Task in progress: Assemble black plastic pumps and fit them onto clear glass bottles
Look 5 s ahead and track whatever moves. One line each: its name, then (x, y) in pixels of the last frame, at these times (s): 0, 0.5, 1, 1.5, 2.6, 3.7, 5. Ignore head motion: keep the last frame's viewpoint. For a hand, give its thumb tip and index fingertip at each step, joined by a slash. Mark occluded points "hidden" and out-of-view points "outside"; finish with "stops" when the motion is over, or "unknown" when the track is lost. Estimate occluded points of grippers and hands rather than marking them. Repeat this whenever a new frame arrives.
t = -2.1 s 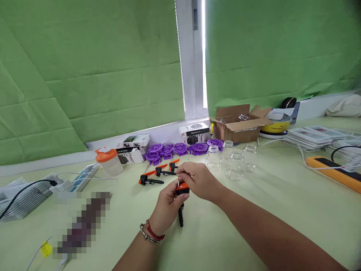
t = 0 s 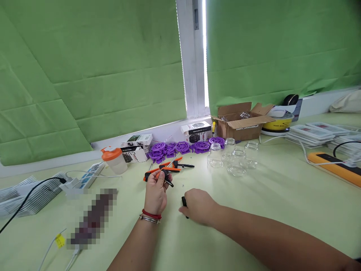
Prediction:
black pump head with orange lever: (164, 175) (172, 177) (172, 177) (171, 175) (173, 176) (174, 173) (182, 176)
black plastic pump tube: (185, 205) (190, 191) (191, 189) (191, 188) (191, 183) (190, 188) (197, 196)
left hand: (164, 170)/(162, 172) (169, 173)/(169, 172) (171, 173)/(170, 172) (170, 172)/(170, 171) (183, 181)/(177, 171) (182, 181)/(174, 169) (205, 206)/(181, 168)
right hand: (184, 210)/(191, 212) (192, 194)/(195, 197) (192, 191)/(194, 195) (190, 187)/(190, 191) (190, 183)/(191, 186) (189, 185)/(187, 196) (190, 187)/(192, 196)

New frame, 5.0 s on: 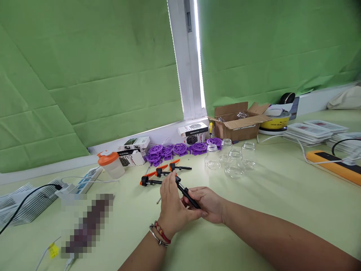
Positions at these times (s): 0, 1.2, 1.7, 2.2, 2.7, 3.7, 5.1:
black pump head with orange lever: (177, 180) (161, 180) (168, 187) (175, 195) stops
black plastic pump tube: (192, 200) (172, 188) (175, 195) (180, 203) (181, 204) (177, 199) (179, 202)
left hand: (201, 210)/(176, 171) (179, 192)/(160, 168) (182, 199)/(170, 178) (188, 214)/(180, 186) (188, 216)/(180, 188) (184, 206)/(176, 185) (187, 210)/(178, 188)
right hand: (185, 191)/(187, 201) (181, 190)/(179, 188) (184, 181)/(182, 185) (186, 196)/(183, 201) (183, 202)/(185, 204) (184, 204)/(183, 198) (189, 206)/(190, 201)

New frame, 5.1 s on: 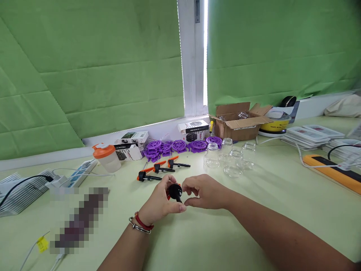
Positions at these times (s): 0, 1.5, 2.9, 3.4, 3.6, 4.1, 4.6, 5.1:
black pump head with orange lever: (174, 191) (176, 193) (167, 179) (167, 181) (165, 179) (146, 179) (131, 179) (128, 180)
black plastic pump tube: (179, 199) (181, 200) (182, 180) (181, 182) (180, 180) (158, 183) (141, 186) (141, 185)
left hand: (186, 208)/(177, 185) (188, 211)/(179, 188) (173, 176)/(174, 177) (174, 178)/(173, 181) (172, 177)/(169, 174) unknown
right hand: (189, 203)/(190, 199) (187, 195)/(184, 198) (186, 181)/(189, 186) (186, 183)/(188, 187) (184, 182)/(184, 182) (186, 185)/(183, 182) (185, 187)/(184, 184) (199, 182)/(200, 169)

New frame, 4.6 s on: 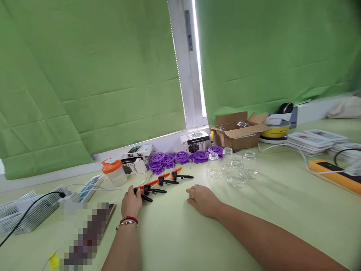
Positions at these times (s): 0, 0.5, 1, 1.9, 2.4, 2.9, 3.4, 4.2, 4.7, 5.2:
black pump with orange lever and tube: (175, 175) (175, 175) (175, 175) (176, 175) (174, 200) (161, 198) (160, 197) (169, 198) stops
clear glass bottle: (236, 173) (236, 173) (236, 173) (236, 173) (236, 173) (235, 171) (207, 174) (192, 194) stops
left hand: (138, 188)/(134, 187) (156, 197)/(142, 185) (161, 211)/(145, 202) (161, 213)/(149, 205) (176, 183)/(176, 191) (158, 182)/(165, 191) (163, 189)/(165, 190) (171, 190)/(175, 193) (173, 188)/(175, 193) (171, 187)/(175, 195)
right hand: (189, 199)/(188, 196) (203, 193)/(203, 179) (215, 211)/(214, 189) (190, 179)/(191, 181) (197, 194)/(194, 191) (229, 178)/(242, 167) (221, 178)/(206, 165) (203, 200)/(193, 187) (202, 204)/(193, 188) (197, 210)/(196, 186)

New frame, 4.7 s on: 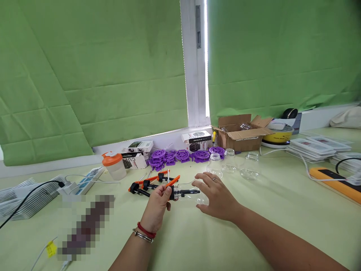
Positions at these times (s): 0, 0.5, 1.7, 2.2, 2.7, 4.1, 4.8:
right hand: (201, 202)/(194, 186) (197, 208)/(197, 184) (200, 190)/(197, 186) (204, 189)/(199, 176) (199, 193)/(196, 184) (205, 175)/(198, 193) (201, 184)/(195, 180)

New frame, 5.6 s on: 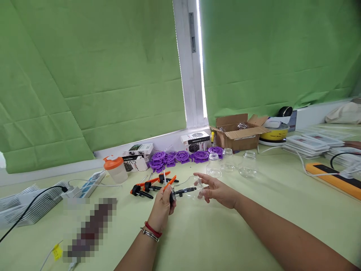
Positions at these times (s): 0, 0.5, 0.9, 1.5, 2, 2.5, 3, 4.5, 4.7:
black pump with orange lever and tube: (171, 196) (174, 197) (171, 196) (175, 199) (173, 196) (173, 197) (172, 196) (190, 157) (189, 155)
clear glass bottle: (190, 191) (193, 194) (189, 191) (194, 193) (191, 191) (192, 192) (190, 191) (192, 170) (190, 168)
left hand: (172, 184)/(174, 194) (173, 185)/(176, 193) (171, 184)/(173, 194) (174, 185)/(176, 195) (172, 184)/(174, 193) (173, 185)/(175, 195) (171, 183)/(173, 195) (155, 181)/(154, 183) (157, 182)/(154, 183)
right hand: (202, 192)/(195, 175) (203, 175)/(199, 193) (200, 194)/(194, 175) (202, 175)/(199, 193) (199, 186)/(194, 179) (201, 179)/(195, 182) (197, 193)/(193, 178) (188, 174)/(191, 162) (187, 172)/(194, 157)

